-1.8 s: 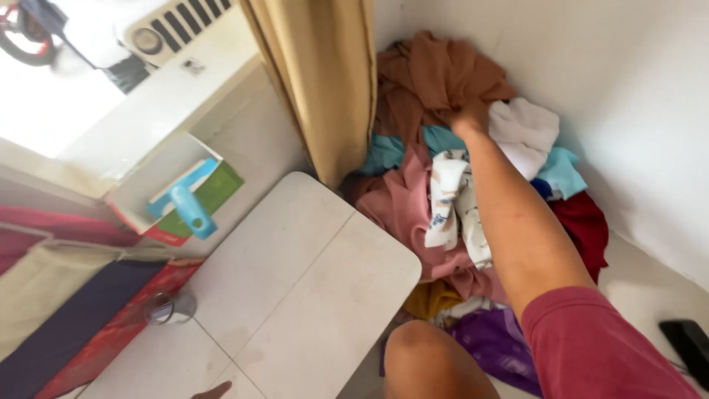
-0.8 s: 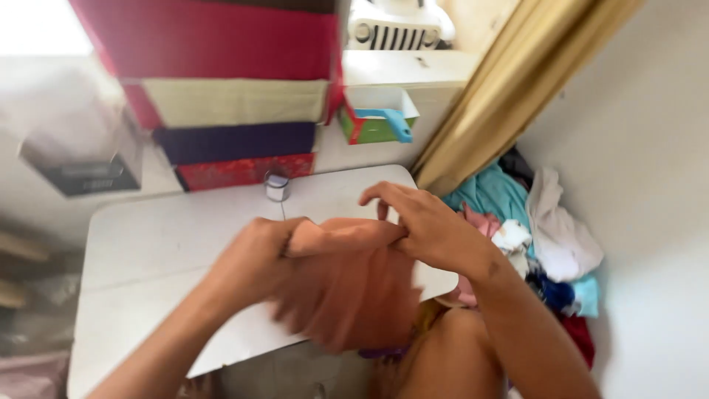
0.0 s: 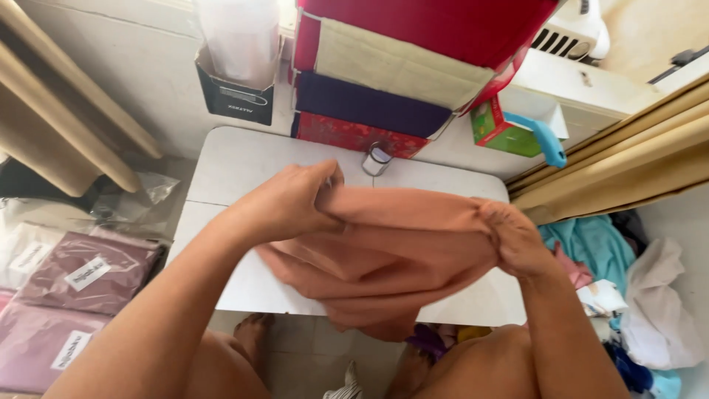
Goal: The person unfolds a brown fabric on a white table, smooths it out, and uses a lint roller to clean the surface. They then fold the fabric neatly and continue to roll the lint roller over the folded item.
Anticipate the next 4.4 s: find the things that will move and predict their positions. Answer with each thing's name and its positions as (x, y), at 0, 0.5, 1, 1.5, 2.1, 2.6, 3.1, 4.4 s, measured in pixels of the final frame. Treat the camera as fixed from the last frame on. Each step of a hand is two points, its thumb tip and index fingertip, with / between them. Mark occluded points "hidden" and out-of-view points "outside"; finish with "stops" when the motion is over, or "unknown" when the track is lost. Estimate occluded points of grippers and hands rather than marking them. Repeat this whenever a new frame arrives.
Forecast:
brown fabric: (377, 255) (410, 253) (385, 238) (382, 263) (398, 250) (407, 255) (422, 241) (437, 226)
left hand: (333, 230)/(332, 205) (295, 257)/(295, 248) (308, 198)/(280, 209) (357, 260)/(374, 225) (369, 199)/(376, 196) (388, 205)/(385, 186) (341, 185)/(354, 165) (301, 153)/(308, 156)
right hand: (493, 206)/(481, 211) (615, 182)/(605, 197) (592, 186)/(614, 190) (419, 233)/(402, 207) (461, 201)/(448, 190) (490, 188)/(482, 195) (587, 195)/(587, 197) (668, 202)/(641, 190)

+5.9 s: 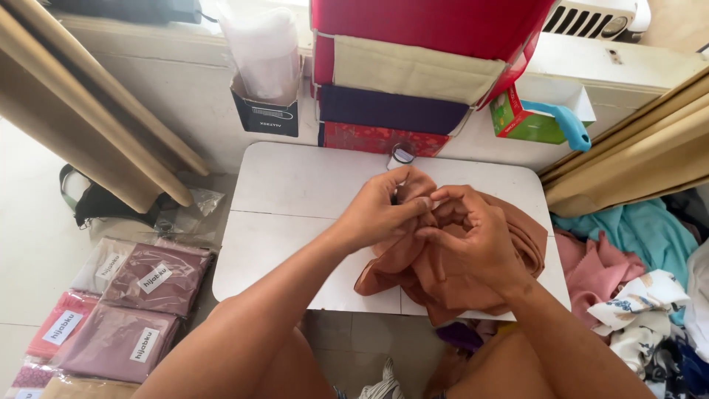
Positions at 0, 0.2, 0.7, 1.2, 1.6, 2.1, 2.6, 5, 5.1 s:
brown fabric: (449, 266) (452, 264) (464, 262) (462, 262) (467, 262) (467, 263) (466, 252) (456, 279) (457, 276)
left hand: (433, 206)/(433, 195) (429, 189)/(426, 207) (417, 189)/(426, 190) (385, 174)/(391, 158) (419, 196)/(421, 165) (431, 217)/(441, 182) (435, 218)/(446, 174) (325, 221)/(317, 213) (328, 201)/(319, 203)
right hand: (419, 233)/(434, 199) (420, 235)/(423, 220) (422, 242)/(422, 244) (424, 241)/(420, 240) (444, 231)/(439, 228) (446, 216)/(446, 210) (441, 210)/(442, 205) unknown

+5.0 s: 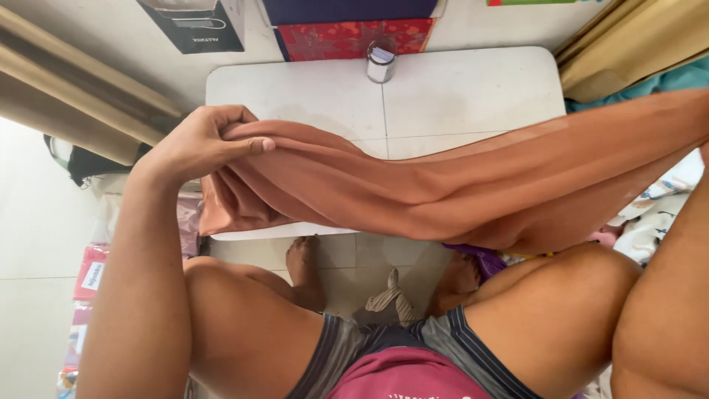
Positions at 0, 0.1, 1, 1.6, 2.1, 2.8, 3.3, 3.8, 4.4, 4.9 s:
brown fabric: (427, 191) (421, 187) (365, 146) (353, 165) (328, 185) (324, 185) (338, 174) (351, 166) (368, 171) (373, 171)
left hand: (266, 149)/(261, 141) (264, 125)/(258, 129) (396, 131)/(385, 51) (394, 141)/(369, 131) (381, 153)/(383, 143) (364, 122)/(367, 119) (353, 142)/(350, 138) (379, 142)/(354, 137) (380, 155)/(370, 146) (376, 146)/(379, 135)

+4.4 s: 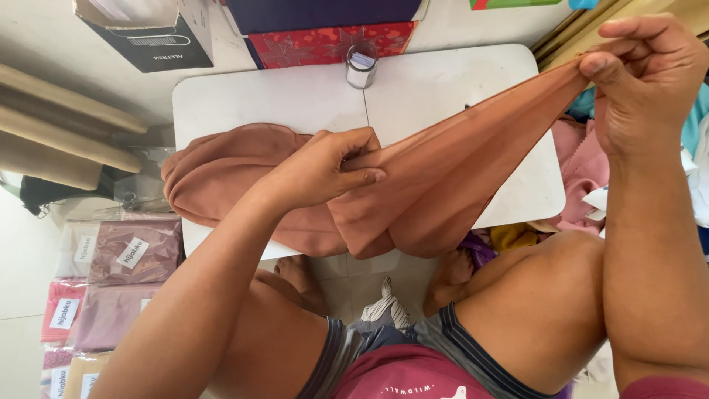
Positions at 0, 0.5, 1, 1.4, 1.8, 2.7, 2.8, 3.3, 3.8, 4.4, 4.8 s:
brown fabric: (366, 194) (370, 193) (374, 192) (383, 187) (386, 189) (422, 179) (417, 187) (389, 222) (401, 206) (423, 179) (421, 176)
left hand: (377, 177)/(367, 169) (372, 168)/(375, 156) (351, 176)/(336, 169) (316, 181)/(305, 186) (322, 179)/(327, 169) (269, 144)/(255, 158) (289, 149)/(280, 156) (352, 230)/(357, 226) (337, 193)/(309, 195) (295, 162)/(252, 177) (286, 146)/(282, 133)
right hand: (585, 60)/(611, 33) (632, 53)/(666, 38) (633, 46)/(672, 33) (659, 35)/(683, 22) (663, 32)/(680, 25) outside/(705, 48) (699, 26)/outside (392, 250)/(359, 193) (462, 149)/(444, 143) (573, 104)/(563, 85) (553, 109)/(554, 99)

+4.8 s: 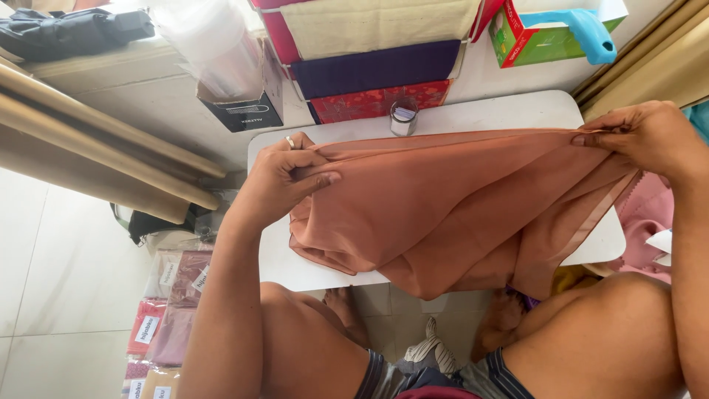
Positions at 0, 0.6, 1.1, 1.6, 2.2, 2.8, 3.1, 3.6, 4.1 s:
brown fabric: (454, 205) (454, 203) (437, 239) (430, 240) (430, 233) (433, 231) (436, 231) (436, 238) (439, 238)
left hand: (336, 179)/(333, 170) (326, 198)/(285, 204) (397, 224)/(382, 218) (391, 214)/(378, 214) (396, 181)/(397, 180) (401, 184)/(396, 167) (412, 197)/(400, 128) (418, 212)/(415, 165) (419, 214)/(399, 220)
right hand: (584, 141)/(585, 132) (598, 135)/(604, 123) (477, 212)/(470, 143) (438, 214)/(471, 214) (440, 207)/(485, 204) (449, 211)/(494, 202) (429, 222)/(427, 168) (425, 194)/(430, 191) (427, 179)/(429, 191)

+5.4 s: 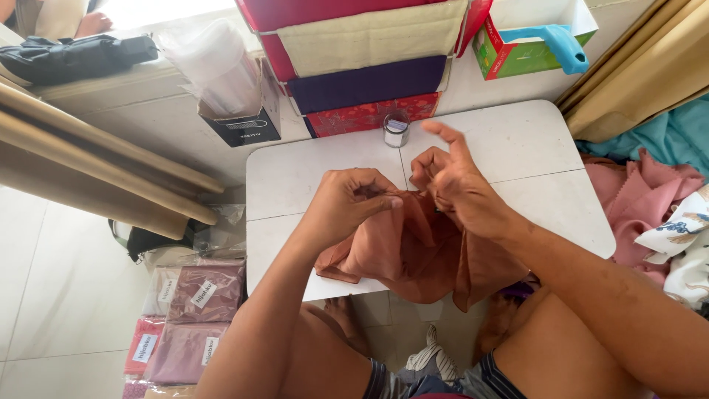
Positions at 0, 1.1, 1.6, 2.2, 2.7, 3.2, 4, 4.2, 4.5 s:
brown fabric: (415, 246) (420, 237) (420, 239) (418, 240) (409, 229) (426, 211) (412, 237) stops
left hand: (396, 206)/(396, 197) (419, 204)/(419, 199) (410, 208)/(410, 204) (410, 219)/(412, 214) (375, 174)/(378, 170) (202, 164)/(210, 161) (379, 189)/(381, 191) (388, 196)/(387, 201) (392, 198)/(392, 202)
right hand: (433, 170)/(424, 124) (442, 178)/(445, 141) (446, 193)/(444, 176) (451, 176)/(448, 150) (497, 139)/(493, 108) (683, 104)/(700, 76) (416, 201)/(411, 186) (416, 206)/(414, 190) (418, 195)/(419, 184)

